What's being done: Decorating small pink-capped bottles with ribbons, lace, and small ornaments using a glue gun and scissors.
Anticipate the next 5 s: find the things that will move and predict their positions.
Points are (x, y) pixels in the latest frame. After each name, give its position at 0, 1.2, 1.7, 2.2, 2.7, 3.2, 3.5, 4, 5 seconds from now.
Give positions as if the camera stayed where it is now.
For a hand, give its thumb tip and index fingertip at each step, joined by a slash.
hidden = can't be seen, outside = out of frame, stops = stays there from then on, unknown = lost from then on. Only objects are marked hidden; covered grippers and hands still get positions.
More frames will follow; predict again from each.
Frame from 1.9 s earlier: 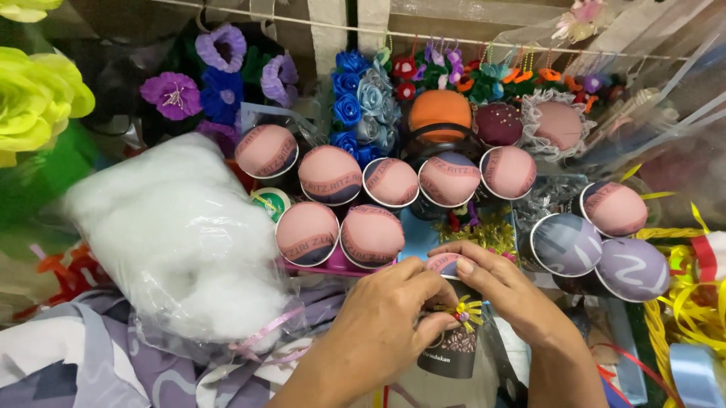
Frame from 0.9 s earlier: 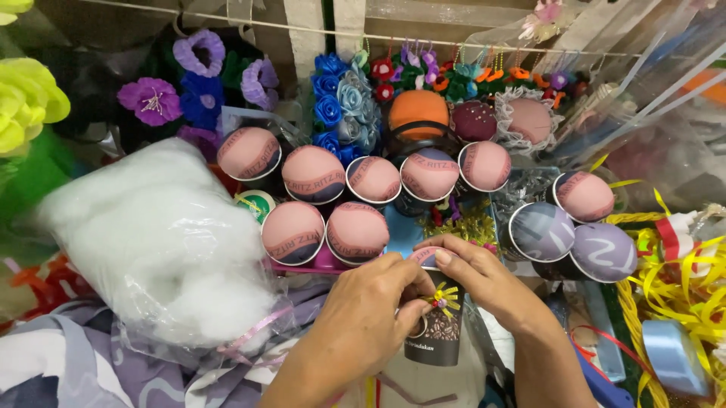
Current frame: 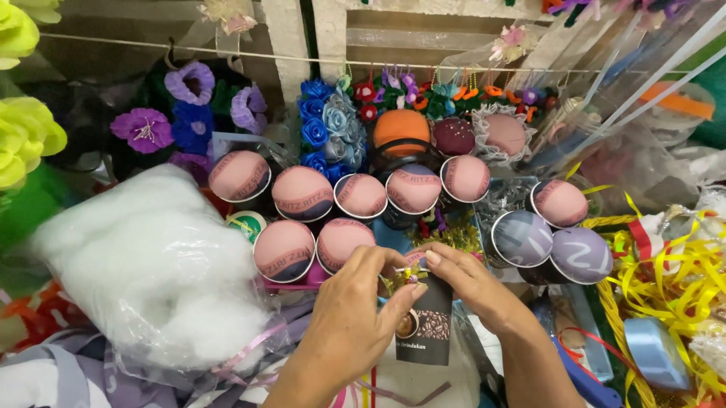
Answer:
paper cup with pink fabric dome: (425, 311) (417, 231) (419, 233) (410, 240) stops
small yellow flower ornament: (412, 275) (386, 255) (388, 262) stops
lace-trimmed cup with pink dome: (503, 135) (503, 135) (503, 135) (503, 135) (500, 131) (501, 132) (501, 132) (501, 132) (499, 156)
left hand: (420, 292)/(408, 271) (375, 272)/(381, 242) (377, 273)/(387, 247) (374, 272)/(385, 245) (375, 271)/(387, 246) (380, 271)/(389, 247) stops
right hand: (427, 255)/(408, 265) (396, 238)/(420, 201) (401, 243)/(421, 205) (533, 148)/(539, 125) (503, 145)/(504, 109) (533, 154)/(541, 144) (512, 174)/(523, 176) (512, 159)/(508, 169) (510, 178)/(503, 124)

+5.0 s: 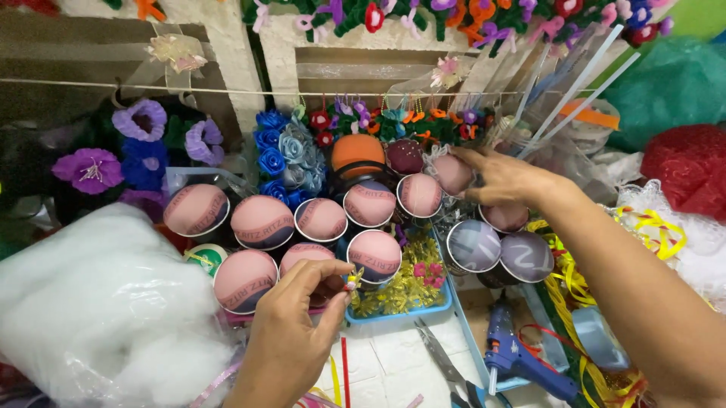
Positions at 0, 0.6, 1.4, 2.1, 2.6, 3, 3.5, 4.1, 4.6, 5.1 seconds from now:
small yellow flower ornament: (354, 279) (352, 278) (354, 283) (354, 287) (314, 333) (378, 361) (385, 356) (385, 342) (389, 346) (378, 335)
lace-trimmed cup with pink dome: (450, 173) (449, 155) hidden hidden (387, 296) (383, 310) (378, 307) (378, 314) (381, 317) (376, 308)
left hand: (344, 294)/(351, 271) (344, 291)/(350, 269) (345, 298)/(355, 271) (344, 300)/(354, 278) (308, 344)/(314, 328) (360, 358)/(369, 346) (368, 362)/(375, 338) (370, 347)/(365, 349) (384, 364)/(370, 352) (378, 347)/(355, 342)
right hand: (461, 193)/(450, 145) (466, 172)/(451, 134) unknown

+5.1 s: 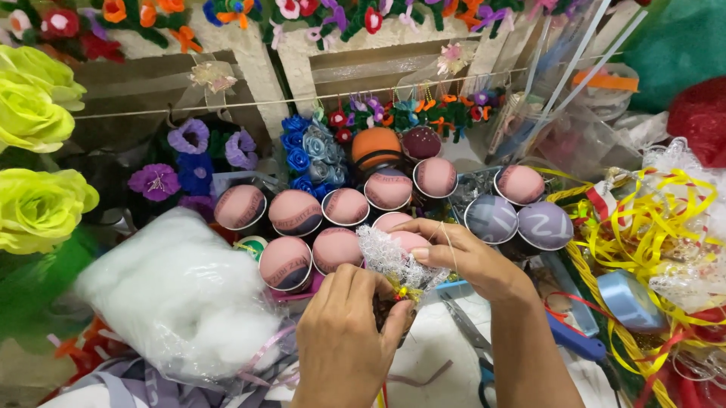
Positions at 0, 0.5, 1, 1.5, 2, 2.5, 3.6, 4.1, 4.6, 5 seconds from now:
small yellow flower ornament: (404, 292) (401, 288) (400, 268) (389, 257) (398, 261) (393, 269) (394, 266) (384, 251) (380, 254) (383, 261)
lace-trimmed cup with pink dome: (403, 274) (404, 267) (402, 248) (388, 237) (397, 243) (389, 248) (391, 248) (375, 240) (367, 238) (364, 238)
left hand: (406, 303)/(384, 298) (408, 299)/(382, 290) (408, 280)/(370, 229) (398, 263)/(355, 223) (388, 267)/(347, 215) (385, 261)/(385, 239) (392, 271)/(378, 236) (376, 256)/(355, 224) (376, 256)/(352, 222) (371, 261)/(344, 224)
right hand: (415, 255)/(382, 235) (415, 251)/(391, 226) (425, 236)/(409, 205) (404, 259)/(407, 176) (409, 259)/(414, 175) (400, 267)/(403, 183) (403, 262)/(401, 186) (460, 234)/(456, 216) (389, 265)/(384, 244) (386, 265)/(386, 249)

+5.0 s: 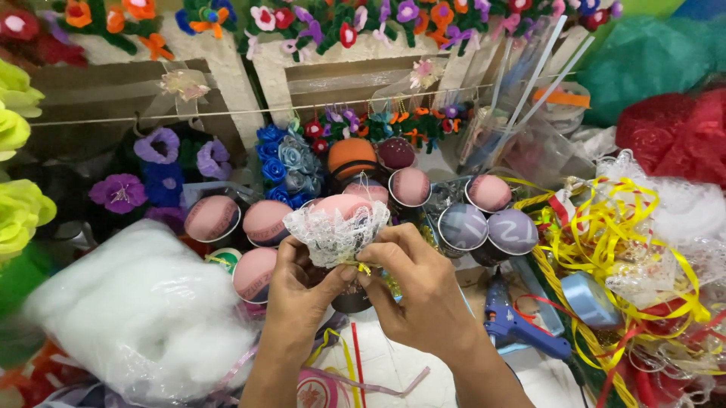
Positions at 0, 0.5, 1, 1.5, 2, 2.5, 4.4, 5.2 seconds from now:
small yellow flower ornament: (362, 267) (396, 258) (395, 327) stops
lace-trimmed cup with pink dome: (341, 246) (337, 244) (309, 239) (376, 266) (365, 262) (473, 39) (440, 158) (440, 158)
left hand: (349, 269)/(322, 233) (343, 266)/(314, 228) (319, 259)/(291, 225) (379, 301)/(352, 243) (382, 300)/(352, 244) (347, 271)/(334, 233) (377, 266)/(377, 256) (386, 337)/(389, 342)
right hand: (364, 272)/(364, 257) (398, 261)/(395, 255) (405, 330)/(409, 326) (448, 276)/(439, 177) (375, 305)/(337, 198) (486, 35)/(504, 1) unknown

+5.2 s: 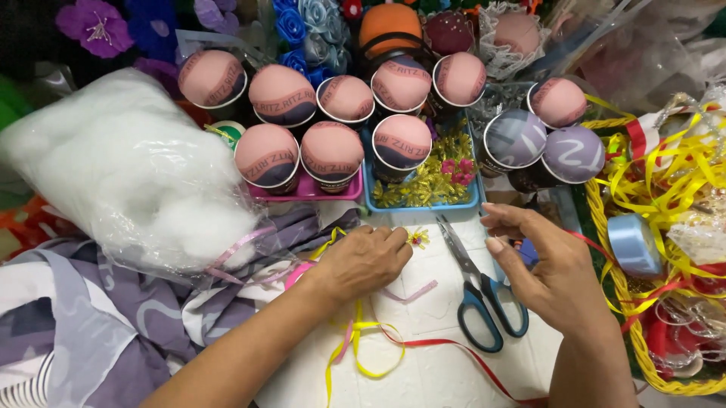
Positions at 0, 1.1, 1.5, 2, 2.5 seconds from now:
left hand: (394, 248)/(396, 254) (404, 254)/(413, 256) (438, 253)/(444, 231) (460, 356)/(468, 337) (415, 248)/(404, 239)
right hand: (493, 242)/(485, 209) (433, 252)/(429, 263) (451, 257)/(452, 273) (668, 185)/(663, 192) (566, 206)/(556, 214)

